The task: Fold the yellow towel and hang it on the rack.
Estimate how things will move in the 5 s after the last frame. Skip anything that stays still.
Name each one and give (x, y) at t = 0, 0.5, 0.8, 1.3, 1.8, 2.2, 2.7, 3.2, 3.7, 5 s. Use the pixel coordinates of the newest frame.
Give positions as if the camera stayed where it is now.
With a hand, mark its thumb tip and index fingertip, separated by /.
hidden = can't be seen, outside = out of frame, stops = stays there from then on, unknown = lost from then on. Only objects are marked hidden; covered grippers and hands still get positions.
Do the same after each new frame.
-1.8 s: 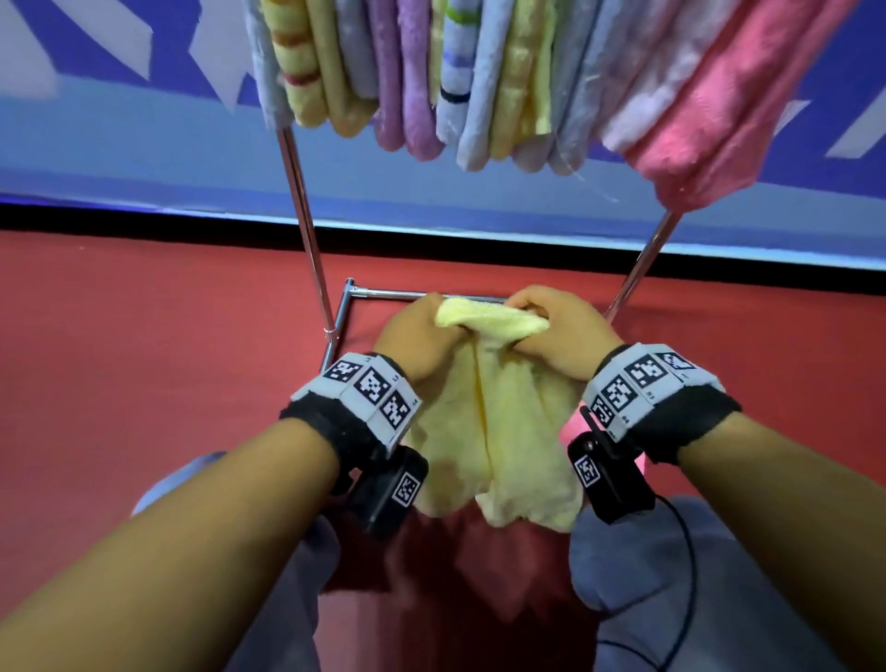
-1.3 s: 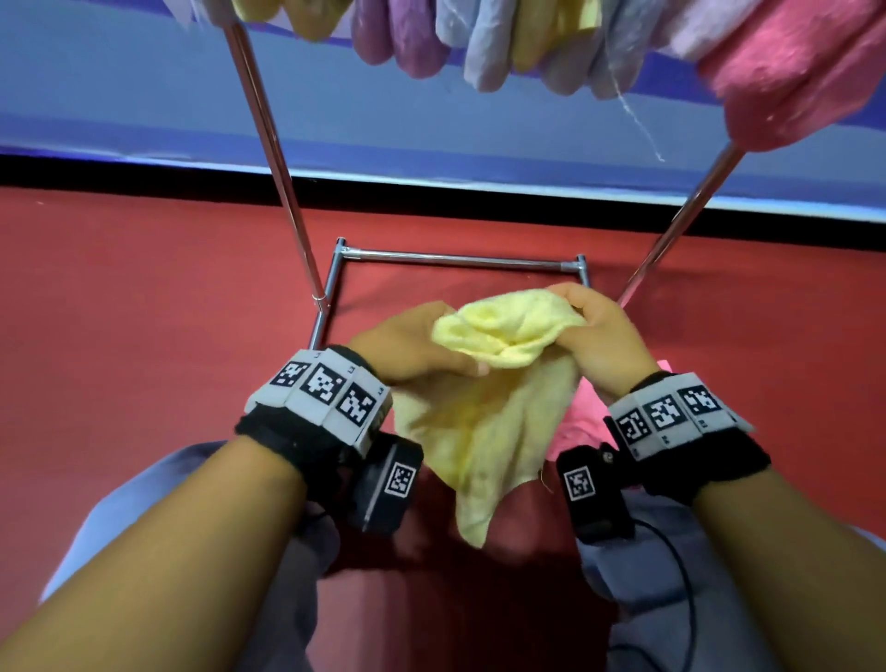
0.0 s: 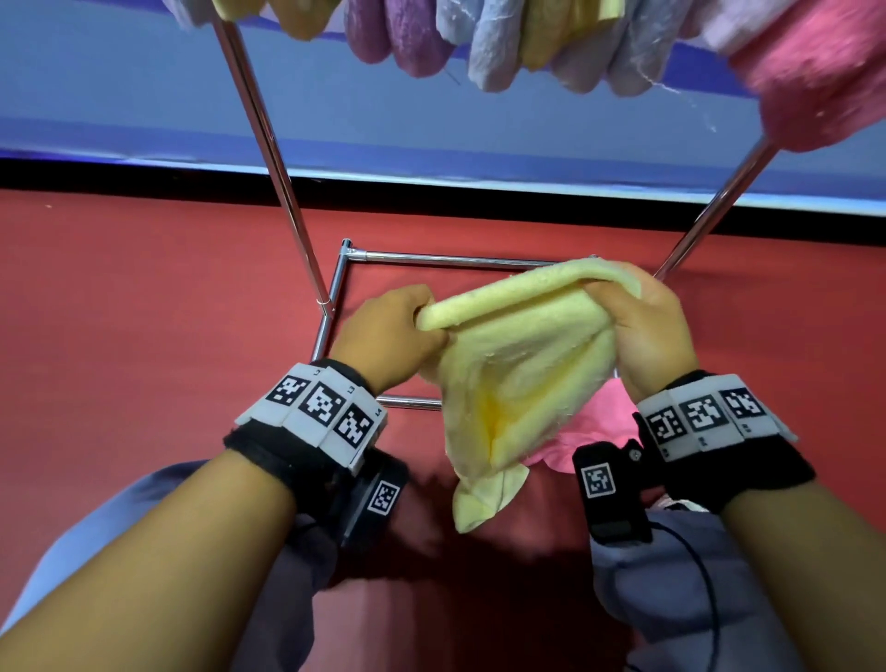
plain yellow towel: (519, 367) (514, 376) (509, 416) (471, 442) (546, 559) (539, 605) outside outside (567, 659) (599, 272)
left hand: (446, 332)/(429, 331) (317, 269)/(305, 309) (226, 105)/(275, 151) (13, 22)/outside (22, 78)/outside (158, 112)/(96, 139) (539, 242)/(546, 224) (637, 348)/(659, 267) (547, 408)/(554, 258) unknown
right hand: (583, 288)/(573, 268) (715, 209)/(704, 180) (737, 199)/(756, 165) outside outside outside (610, 234)/(603, 282) (597, 159)/(588, 271) (814, 52)/(718, 146) unknown

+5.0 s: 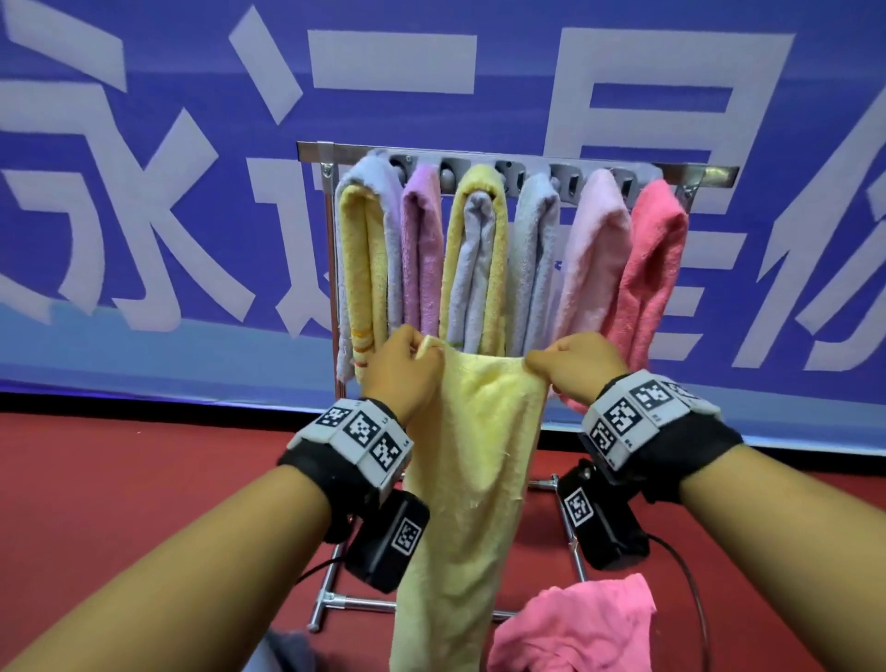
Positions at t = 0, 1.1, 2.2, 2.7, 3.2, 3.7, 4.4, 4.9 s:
plain yellow towel: (468, 492) (478, 507) (492, 493) (479, 465) (486, 455) (485, 463) (475, 482) (480, 484)
left hand: (435, 342)/(426, 354) (488, 401)/(497, 379) (483, 375)/(475, 359) (479, 363)/(495, 364) (472, 317)/(496, 337) (466, 341)/(473, 348) (487, 358)/(501, 373) (465, 353)/(483, 364)
right hand: (530, 356)/(540, 380) (496, 386)/(497, 378) (523, 367)/(516, 355) (505, 307)/(500, 288) (493, 410)/(485, 404) (499, 379)/(480, 382) (502, 408)/(492, 393) (490, 398)/(484, 387)

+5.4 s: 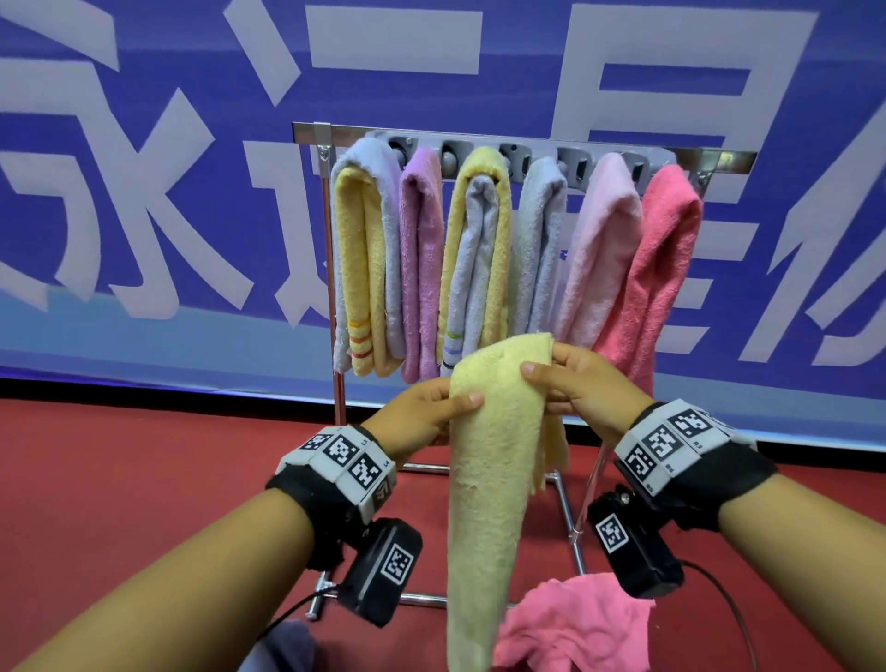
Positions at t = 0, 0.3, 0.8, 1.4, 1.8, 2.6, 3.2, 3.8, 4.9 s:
plain yellow towel: (491, 478) (473, 484) (481, 495) (483, 483) (487, 492) (534, 485) (519, 464) (551, 372) (545, 259)
left hand: (479, 396)/(496, 403) (481, 360)/(498, 367) (459, 417)/(472, 420) (489, 369)/(507, 381) (447, 367)/(451, 407) (514, 381)/(528, 386) (520, 348)/(521, 368) (535, 274)/(542, 280) (529, 140)/(541, 141)
right hand: (519, 365)/(506, 353) (502, 428)/(490, 404) (486, 395)/(468, 388) (510, 438)/(499, 419) (494, 401)/(482, 392) (543, 390)/(529, 391) (556, 389)/(544, 392) (578, 290)/(571, 289) (557, 153)/(558, 150)

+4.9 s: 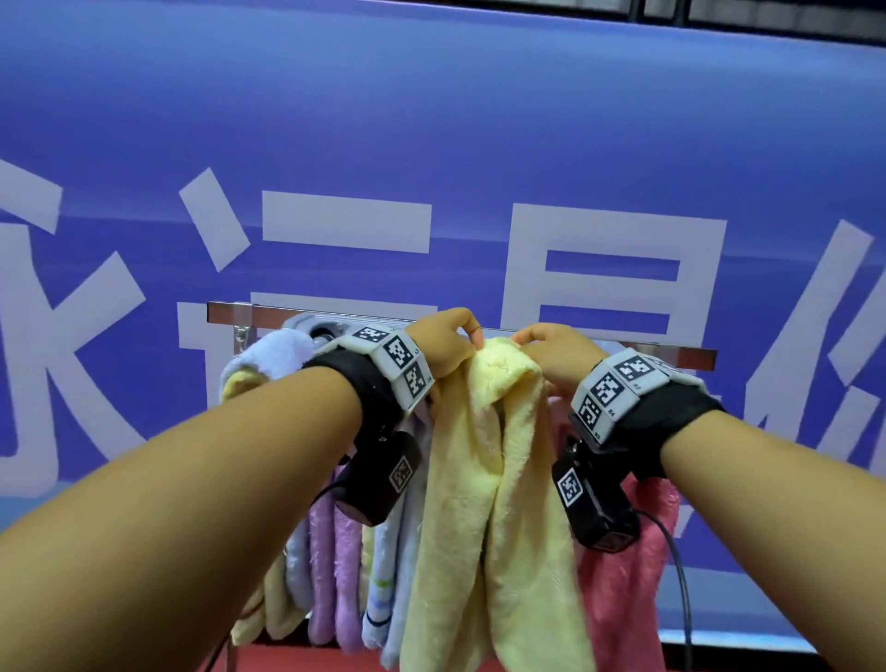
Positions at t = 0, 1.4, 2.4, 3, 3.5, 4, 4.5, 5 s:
plain yellow towel: (496, 499) (492, 521) (486, 499) (497, 549) (487, 535) (489, 545) (506, 530) (474, 525)
left hand: (470, 341)/(484, 343) (462, 340)/(480, 334) (497, 444)/(466, 395) (483, 521)/(501, 504) (473, 503)/(464, 498) (493, 487)/(492, 457) (488, 578)/(497, 536) (442, 504)/(457, 449)
right hand: (503, 355)/(504, 352) (520, 344)/(502, 335) (477, 495)/(480, 438) (542, 434)/(542, 438) (576, 424)/(587, 412) (546, 483)/(559, 480) (549, 512)/(573, 527) (466, 466)/(517, 433)

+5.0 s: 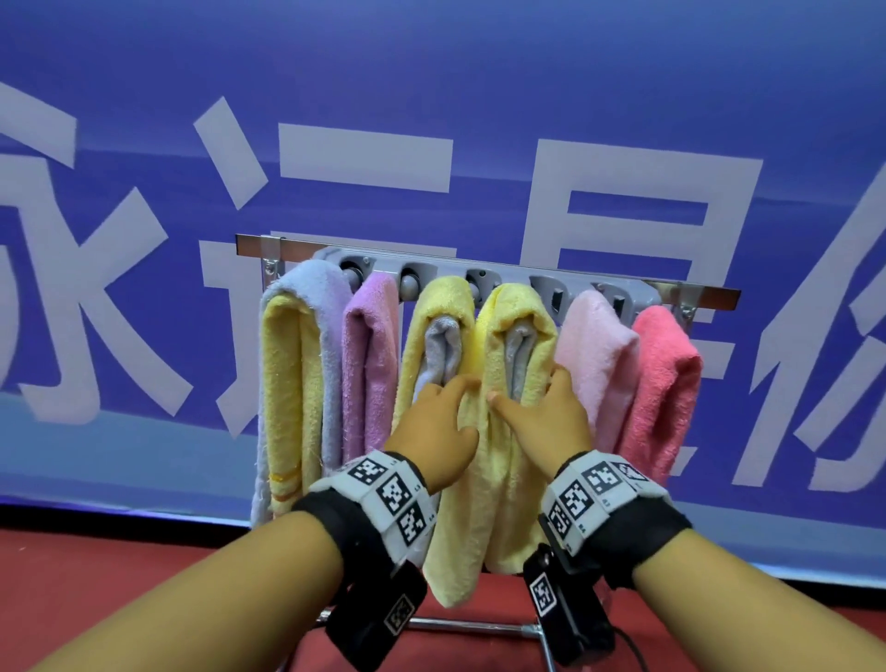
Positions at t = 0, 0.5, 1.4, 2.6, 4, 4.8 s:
plain yellow towel: (496, 443) (510, 422) (515, 420) (494, 425) (504, 433) (513, 425)
left hand: (469, 422)/(483, 374) (508, 437)/(502, 387) (495, 412)/(471, 392) (467, 460)/(466, 472) (484, 522)/(477, 489) (471, 469)/(460, 459)
right hand: (491, 389)/(539, 363) (517, 366)/(534, 359) (508, 391)/(533, 374) (537, 468)/(530, 470) (529, 470)/(525, 469) (514, 481)/(522, 468)

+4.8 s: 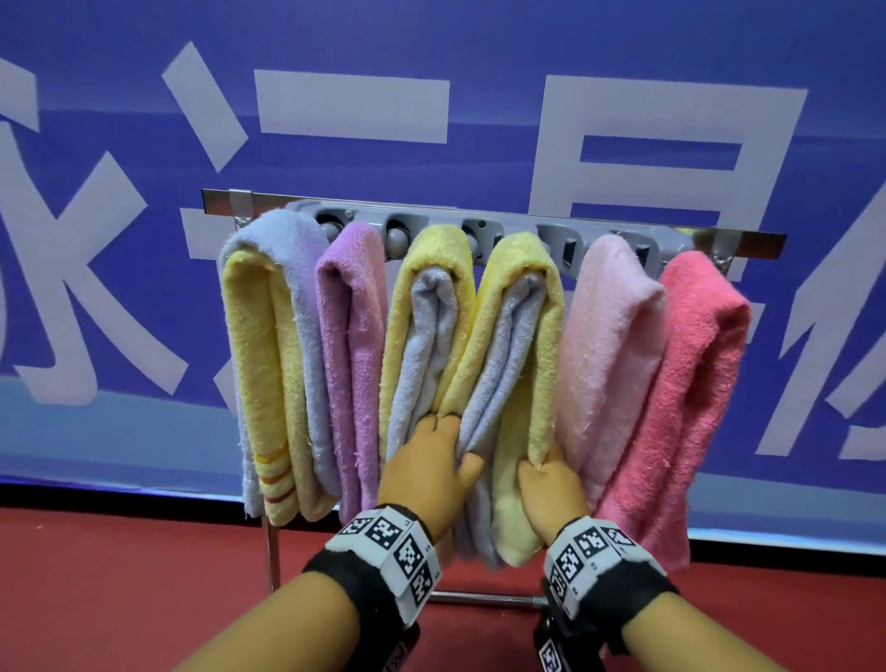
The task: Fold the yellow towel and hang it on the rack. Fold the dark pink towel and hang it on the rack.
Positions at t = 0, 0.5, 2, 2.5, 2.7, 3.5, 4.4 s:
plain yellow towel: (519, 395) (514, 395) (520, 511) stops
left hand: (473, 445)/(461, 435) (472, 468)/(477, 454) (435, 652)/(438, 660) outside outside outside outside
right hand: (522, 457)/(532, 443) (517, 477)/(525, 478) outside outside outside outside outside

